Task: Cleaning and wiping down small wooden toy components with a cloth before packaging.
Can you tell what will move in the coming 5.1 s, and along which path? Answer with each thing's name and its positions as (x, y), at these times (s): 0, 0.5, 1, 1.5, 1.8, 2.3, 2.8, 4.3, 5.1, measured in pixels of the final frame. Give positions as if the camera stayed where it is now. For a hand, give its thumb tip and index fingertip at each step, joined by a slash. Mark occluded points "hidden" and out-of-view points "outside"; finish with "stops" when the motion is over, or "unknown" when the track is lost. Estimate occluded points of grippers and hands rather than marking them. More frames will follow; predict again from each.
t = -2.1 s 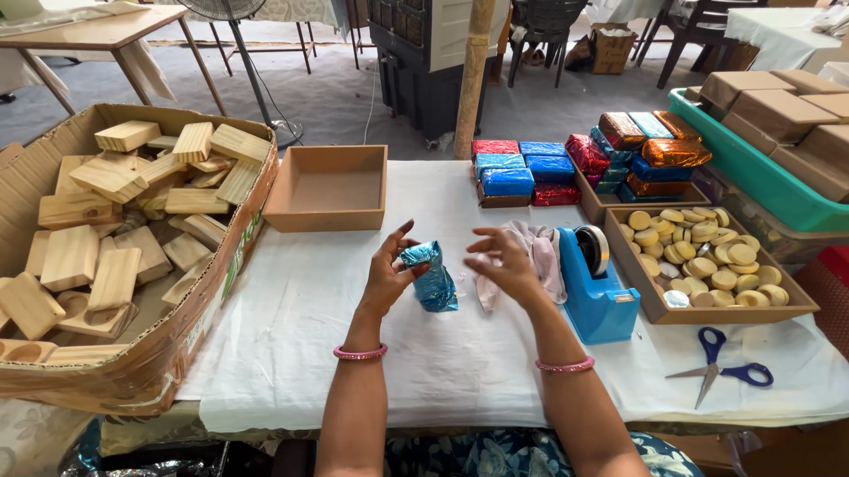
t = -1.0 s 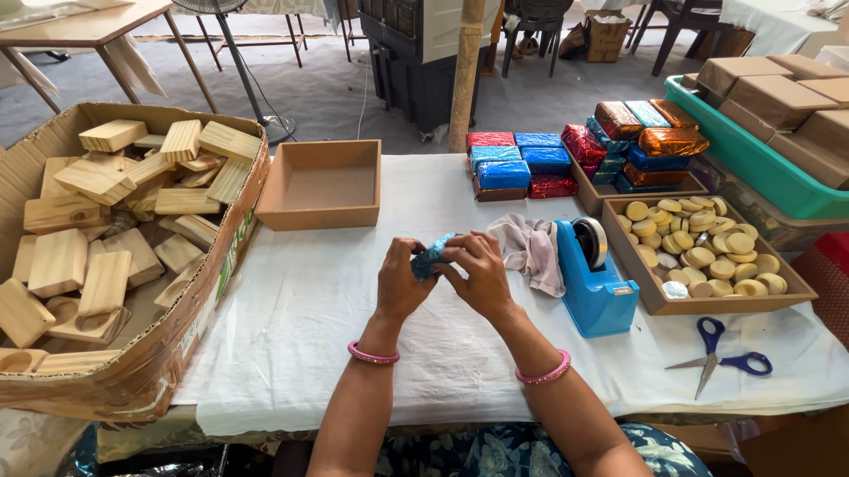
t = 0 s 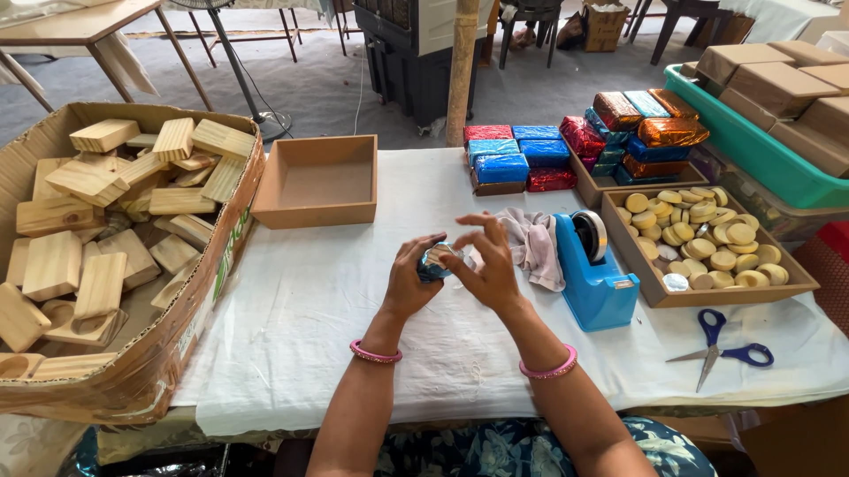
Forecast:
light blue foil-wrapped block: (434, 262) (434, 253) (439, 258) (444, 265) (428, 254) (438, 257) (435, 256) (411, 254) (432, 255)
left hand: (444, 274)/(440, 233) (447, 264)/(417, 235) (457, 270)/(423, 235) (467, 294)/(445, 242) (463, 278)/(420, 233) (443, 268)/(409, 215) (440, 259)/(404, 216) (428, 244)/(372, 216) (452, 265)/(406, 243)
right hand: (438, 261)/(452, 250) (468, 234)/(471, 218) (440, 265)/(446, 251) (452, 267)/(456, 255) (443, 267)/(448, 249) (455, 247)/(466, 234) (452, 260)/(454, 255) (458, 289)/(468, 274) (451, 254)/(469, 231)

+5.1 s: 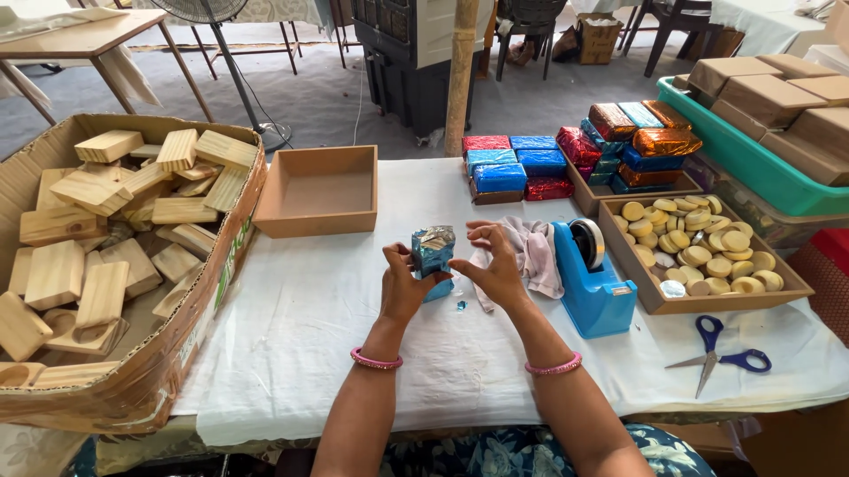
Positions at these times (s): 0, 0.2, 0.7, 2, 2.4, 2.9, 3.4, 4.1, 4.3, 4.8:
light blue foil-wrapped block: (432, 261) (438, 261) (441, 259) (442, 271) (445, 275) (445, 278) (444, 284) (446, 278) stops
left hand: (452, 271)/(407, 250) (450, 272)/(415, 251) (443, 265)/(426, 246) (444, 269)/(435, 257) (438, 268)/(439, 265) (435, 268)/(439, 248) (433, 266)/(441, 261) (440, 265)/(438, 244) (445, 269)/(442, 243) (451, 271)/(442, 238)
right hand: (451, 260)/(468, 238) (450, 261)/(463, 247) (452, 258)/(453, 247) (451, 255)/(451, 250) (454, 264)/(458, 253) (456, 265)/(454, 254) (452, 271)/(448, 264) (467, 251)/(463, 230) (468, 256)/(464, 236) (462, 261)/(461, 245)

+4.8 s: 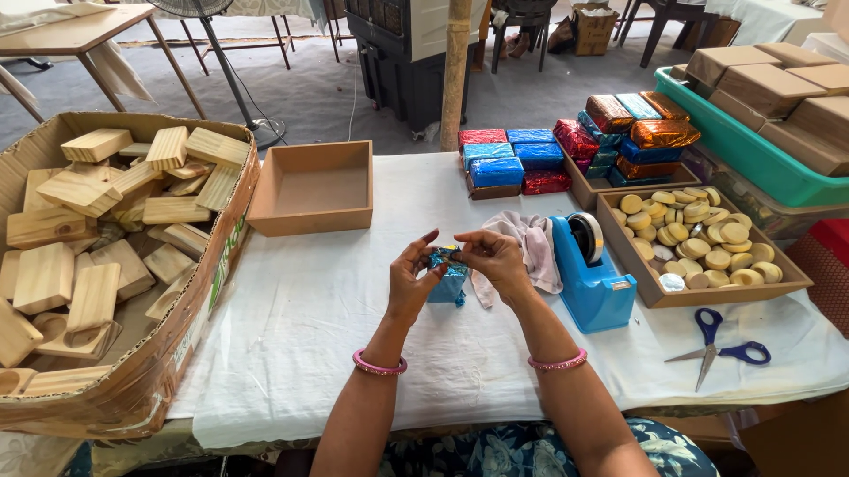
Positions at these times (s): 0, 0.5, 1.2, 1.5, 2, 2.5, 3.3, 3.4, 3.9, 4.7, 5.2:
left hand: (447, 266)/(437, 232) (435, 257)/(417, 247) (443, 262)/(440, 254) (437, 261)/(429, 241) (435, 261)/(422, 230) (439, 260)/(428, 230) (434, 262)/(440, 257) (434, 262)/(441, 258) (447, 260)/(448, 252) (455, 254)/(455, 246) (454, 254)/(453, 247)
right hand: (458, 255)/(456, 239) (453, 261)/(455, 254) (451, 261)/(451, 252) (454, 262)/(451, 241) (453, 262)/(450, 253) (453, 261)/(451, 256) (449, 273)/(449, 262) (452, 270)/(453, 260) (470, 258)/(474, 249) (638, 264)/(632, 270) (650, 267)/(645, 271)

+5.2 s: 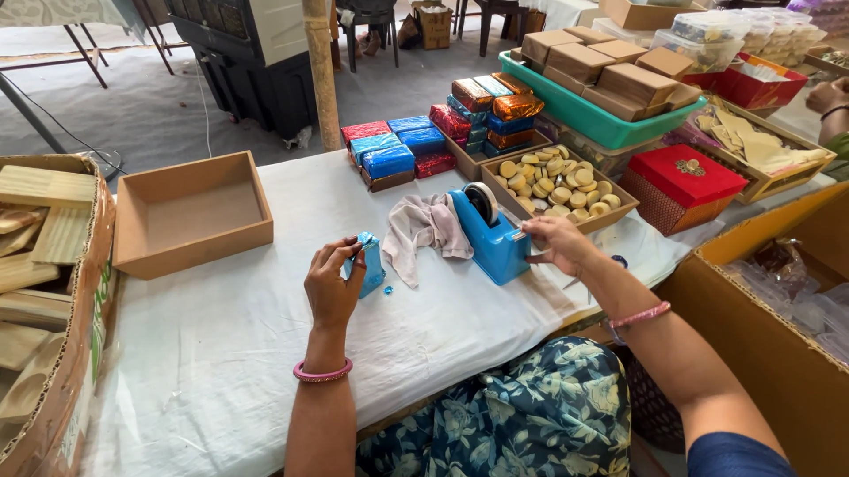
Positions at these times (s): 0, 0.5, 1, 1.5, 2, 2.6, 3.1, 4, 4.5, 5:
light blue foil-wrapped block: (367, 262) (364, 263) (340, 270) (340, 269) (338, 273) (344, 269) (348, 217) (323, 27) (339, 46) (347, 60)
piece of clear tape: (519, 231) (537, 262) (370, 242) (367, 244) hidden hidden hidden hidden hidden hidden
left hand: (360, 253)/(358, 246) (360, 252)/(356, 246) (365, 259)/(359, 253) (365, 258)/(359, 255) (363, 259)/(358, 256) (365, 265)/(361, 254) (355, 248)/(345, 227) (367, 252)/(361, 252) stops
right hand: (525, 225)/(523, 229) (530, 270)/(532, 271) (375, 239)/(369, 221) (371, 249)/(378, 223) (373, 298)/(367, 241) (389, 276)/(393, 251) (394, 236)/(381, 203) (382, 104)/(377, 97) (385, 117)/(388, 99) (405, 122)/(401, 97)

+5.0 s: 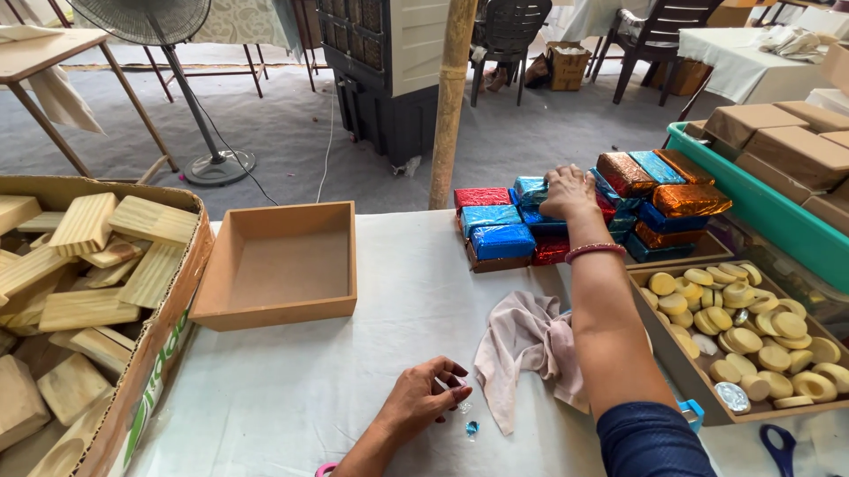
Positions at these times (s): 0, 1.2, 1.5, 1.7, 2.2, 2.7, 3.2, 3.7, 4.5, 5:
light blue foil-wrapped block: (539, 191) (563, 254) stops
wooden box with swivel lid: outside outside outside outside outside outside outside (22, 469) (235, 354) (410, 422)
left hand: (469, 388)/(462, 378) (442, 363)/(437, 350) (349, 304)/(341, 291) (326, 314)/(316, 295) (40, 330)/(8, 315) outside outside (72, 438)/(60, 400) (187, 303)/(180, 293) (390, 360)/(394, 338)
right hand: (548, 206)/(549, 174) (528, 164)/(533, 154) (499, 179)/(509, 159) (436, 234)/(446, 212) (415, 387)/(400, 334) (513, 388)/(506, 324) (592, 354)/(606, 294) (508, 465)/(494, 379) (484, 343)/(474, 321) (423, 419)/(406, 393)

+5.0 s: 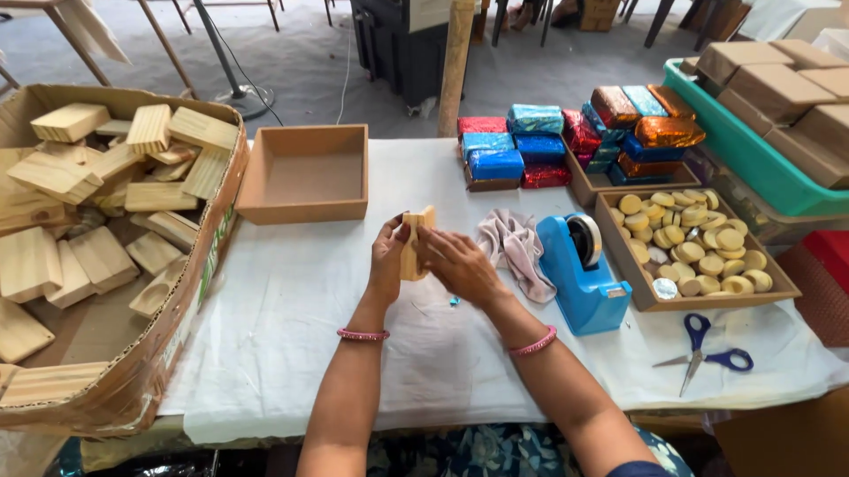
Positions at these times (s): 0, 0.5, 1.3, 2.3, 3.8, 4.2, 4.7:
pale pink cloth: (515, 249) (503, 251) (438, 227) (454, 224) (421, 221) (430, 267) (425, 265)
wooden box with swivel lid: (417, 242) (397, 228) (423, 256) (403, 242) (407, 252) (411, 243) (404, 240)
left hand: (403, 227)/(407, 217) (367, 225)/(394, 215) (409, 228)/(422, 223) (376, 222)/(396, 222) (386, 228)/(405, 216) (405, 237)/(402, 214) (405, 234)/(396, 218)
right hand: (428, 265)/(415, 241) (478, 241)/(494, 208) (454, 233)/(449, 211) (467, 238)/(458, 221) (443, 260)/(427, 241) (426, 265)/(417, 244) (428, 276)/(415, 264)

